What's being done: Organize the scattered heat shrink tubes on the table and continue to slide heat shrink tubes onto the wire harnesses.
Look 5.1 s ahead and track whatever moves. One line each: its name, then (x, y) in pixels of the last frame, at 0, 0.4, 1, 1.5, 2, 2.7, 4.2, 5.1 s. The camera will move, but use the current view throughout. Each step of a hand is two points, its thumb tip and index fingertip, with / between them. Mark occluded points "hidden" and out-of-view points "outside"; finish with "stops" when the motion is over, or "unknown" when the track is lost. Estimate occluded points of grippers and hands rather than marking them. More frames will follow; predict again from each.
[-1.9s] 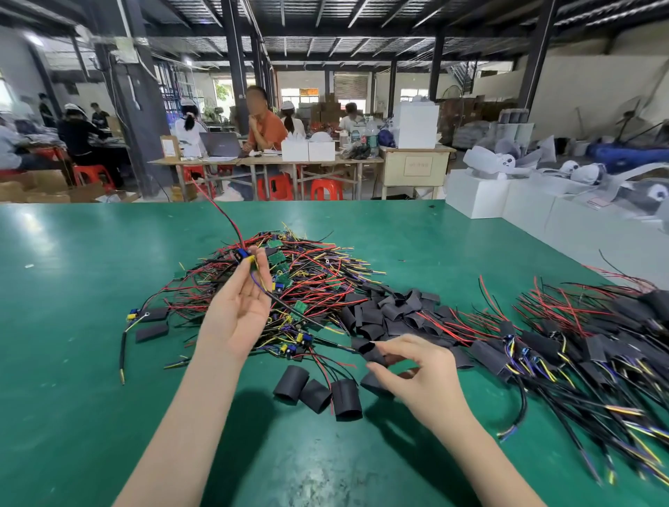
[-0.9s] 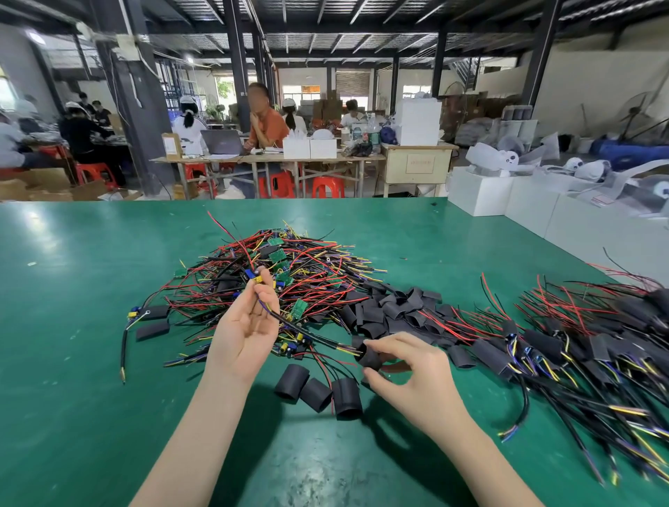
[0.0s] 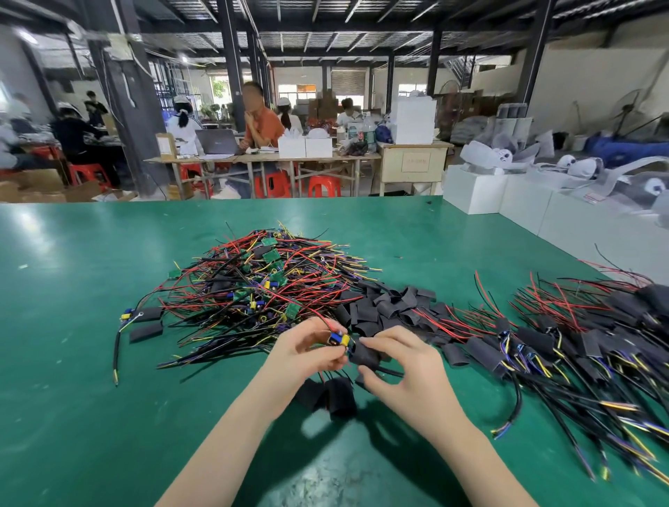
wire harness with circuit board: (340, 340) (347, 347) (348, 353) (354, 360) (355, 364) (352, 357) hidden hidden
black heat shrink tube: (365, 355) (369, 353) (368, 361) (368, 363) (367, 369) (362, 360) hidden hidden
wire harness with circuit board: hidden hidden hidden hidden hidden hidden (278, 348) (280, 307)
flattened black heat shrink tube: (367, 381) (367, 381) (367, 381) hidden hidden hidden (381, 382) (394, 367)
left hand: (346, 350)/(343, 337) (343, 350)/(347, 338) (346, 361)/(346, 345) (348, 370)/(347, 353) (349, 374)/(351, 360) (342, 359)/(347, 352) (287, 349)/(288, 335) (287, 311)/(286, 302)
right hand: (363, 368)/(359, 344) (369, 369)/(363, 341) (366, 374)/(361, 350) (362, 377)/(357, 346) (368, 381)/(355, 356) (355, 371)/(353, 344) (369, 383)/(365, 369) (366, 371)/(373, 362)

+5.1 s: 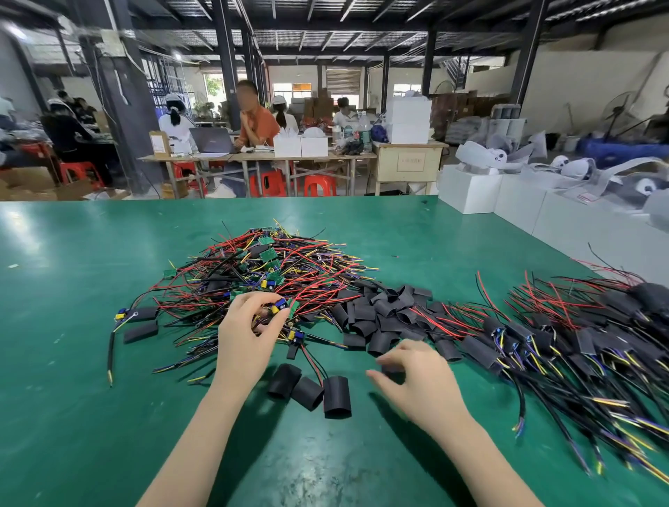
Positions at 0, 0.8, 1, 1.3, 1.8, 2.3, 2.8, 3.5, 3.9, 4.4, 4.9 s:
wire harness with circuit board: (278, 306) (283, 306) (243, 276) (212, 277) (225, 280) (239, 281) (242, 282) (278, 292) (312, 324) (332, 349) (336, 345)
black heat shrink tube: (337, 397) (388, 357) (383, 348) (346, 376) (332, 382) (334, 394) (338, 383) (338, 384) (364, 358) stops
left hand: (285, 310)/(284, 301) (287, 311)/(290, 297) (237, 276)/(248, 266) (212, 275)/(220, 266) (222, 277)/(236, 266) (234, 278)/(252, 266) (236, 276)/(258, 265) (272, 289)/(287, 280) (313, 319)/(312, 311) (334, 334)/(330, 346) (333, 336)/(330, 343)
right hand: (364, 369)/(371, 361) (381, 371)/(374, 346) (381, 366)/(376, 339) (349, 392)/(338, 366) (334, 399)/(324, 370) (333, 410)/(324, 381) (335, 403)/(334, 370) (339, 401)/(331, 371) (362, 374)/(357, 346) (356, 376)/(351, 342) (357, 375)/(349, 345)

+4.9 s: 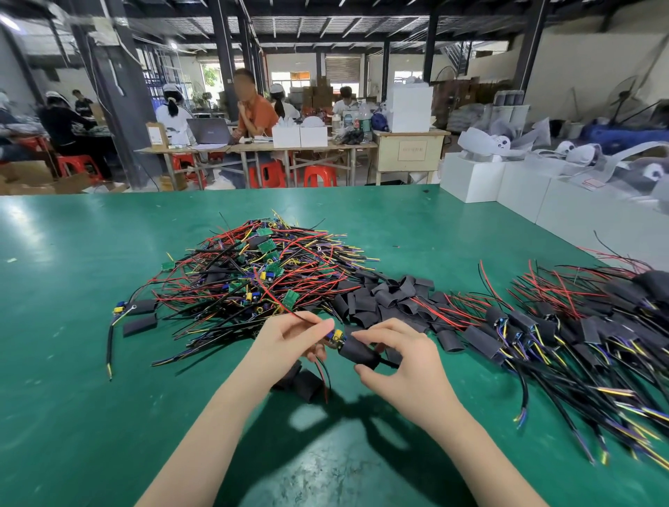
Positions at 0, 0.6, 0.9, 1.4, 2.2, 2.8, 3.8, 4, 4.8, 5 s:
wire harness with circuit board: (336, 337) (338, 348) (341, 348) (422, 310) hidden hidden hidden hidden hidden hidden
black heat shrink tube: (360, 352) (357, 354) (355, 355) (422, 309) (534, 327) stops
wire harness with circuit board: hidden hidden hidden hidden (263, 321) (272, 323) (291, 335) (282, 311) (232, 274) (250, 279)
black heat shrink tube: (306, 385) (306, 385) (306, 385) (306, 385) (306, 385) (310, 397) (351, 388) (358, 372) (349, 358) (349, 358)
black heat shrink tube: (286, 376) (286, 376) (286, 376) (286, 376) (286, 376) (286, 376) (282, 373) (281, 373) (304, 368) (304, 368)
left hand: (332, 327)/(329, 334) (334, 341)/(333, 345) (334, 347)/(334, 342) (307, 330)/(314, 325) (266, 333)/(261, 307) (275, 332)/(269, 323) (301, 339)/(294, 335) (289, 313)/(285, 324) (225, 269)/(239, 261) (242, 274)/(256, 268)
right hand: (357, 366)/(348, 337) (355, 372)/(347, 340) (351, 371)/(344, 339) (419, 320)/(422, 294) (389, 361)/(381, 345) (305, 410)/(292, 384) (340, 394)/(346, 378) (349, 375)/(360, 370) (350, 374)/(343, 355) (350, 373)/(342, 353)

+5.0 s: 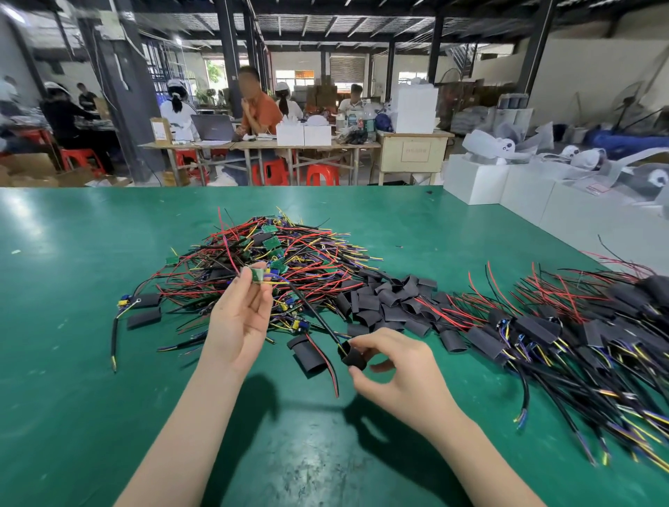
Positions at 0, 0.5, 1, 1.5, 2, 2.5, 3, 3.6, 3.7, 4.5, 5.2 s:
wire harness with circuit board: (257, 275) (324, 318) (346, 329) (346, 336) (347, 341) (348, 342) (351, 342) (352, 345) (350, 346) (355, 350) (353, 339)
black heat shrink tube: (353, 355) (373, 338) (371, 339) (368, 342) (365, 347) (367, 348) (369, 346) (365, 347) (364, 348) (366, 353) (360, 338)
left hand: (249, 269)/(263, 264) (322, 310)/(331, 311) (337, 325)/(349, 324) (337, 334)/(340, 331) (344, 339)/(341, 331) (346, 339)/(343, 331) (341, 340)/(343, 333) (346, 347)/(346, 339) (344, 347)/(340, 339) (346, 353)/(349, 340) (350, 343)/(345, 334)
right hand: (354, 370)/(347, 350) (374, 353)/(373, 334) (373, 347)/(369, 327) (369, 350)/(367, 328) (364, 358)/(364, 332) (367, 363)/(362, 337) (365, 357)/(362, 334) (361, 363)/(359, 337) (360, 362)/(358, 336) (362, 359)/(357, 330) (367, 352)/(370, 333)

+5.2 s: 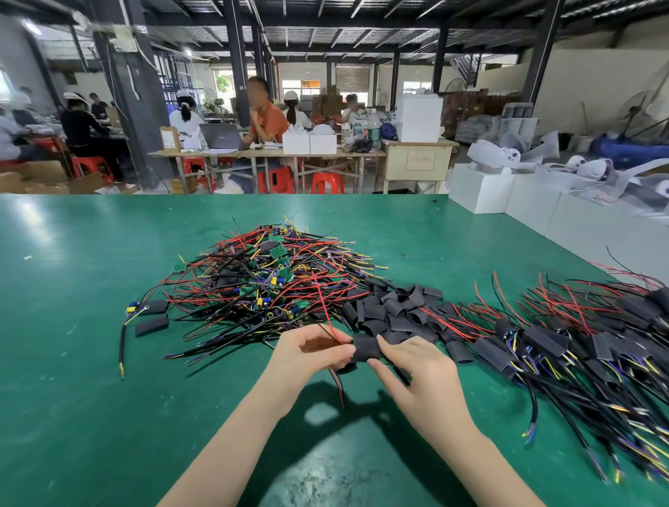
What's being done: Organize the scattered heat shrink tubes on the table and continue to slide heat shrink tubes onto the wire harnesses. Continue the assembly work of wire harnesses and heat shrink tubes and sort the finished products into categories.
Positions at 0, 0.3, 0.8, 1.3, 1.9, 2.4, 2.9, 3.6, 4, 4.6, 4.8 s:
wire harness with circuit board: (360, 349) (360, 343) (377, 333) (523, 325) hidden hidden hidden hidden hidden hidden hidden
black heat shrink tube: (366, 348) (365, 343) (379, 333) (523, 325) hidden hidden hidden hidden hidden hidden hidden
flattened black heat shrink tube: hidden hidden hidden (417, 370) (412, 369) (407, 369) (412, 370) (405, 370) (409, 373) (380, 358) (377, 360)
wire harness with circuit board: hidden hidden hidden hidden (255, 325) (239, 301) (264, 308) (268, 289) (259, 282) (253, 284) (260, 287)
left hand: (356, 353)/(351, 344) (358, 350)/(351, 339) (357, 338)/(355, 339) (251, 333)/(247, 318) (256, 325)/(258, 321) (231, 310)/(233, 292) (263, 316)/(261, 305) (269, 282)/(275, 291) (258, 283)/(263, 285) (252, 285)/(257, 288) (257, 287)/(263, 289)
right hand: (373, 363)/(376, 343) (369, 356)/(372, 328) (388, 344)/(390, 322) (533, 353)/(551, 330) (379, 366)/(367, 350) (397, 366)/(387, 355) (400, 366)/(388, 361) (386, 375)/(394, 360) (393, 378)/(394, 359) (375, 369)/(381, 355) (370, 370)/(374, 352)

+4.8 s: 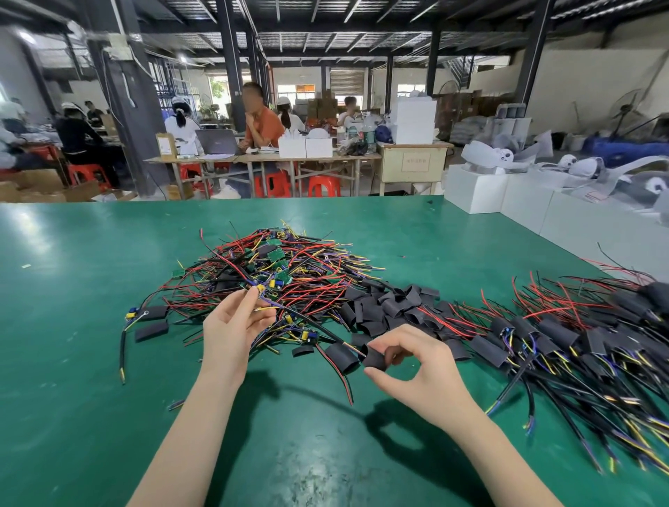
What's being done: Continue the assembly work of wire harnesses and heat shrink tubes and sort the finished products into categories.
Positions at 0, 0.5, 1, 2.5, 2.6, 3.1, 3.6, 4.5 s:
wire harness with circuit board: (258, 290) (302, 306) (348, 346) (351, 362) stops
left hand: (256, 290)/(261, 292) (308, 316)/(308, 311) (353, 356)/(359, 346) (348, 361)/(355, 357) (349, 361)/(354, 357) (346, 360)/(349, 349) (349, 364)/(351, 358) (359, 370)/(360, 353)
right hand: (368, 369)/(371, 351) (378, 373)/(383, 360) (374, 376)/(373, 362) (361, 380)/(364, 354) stops

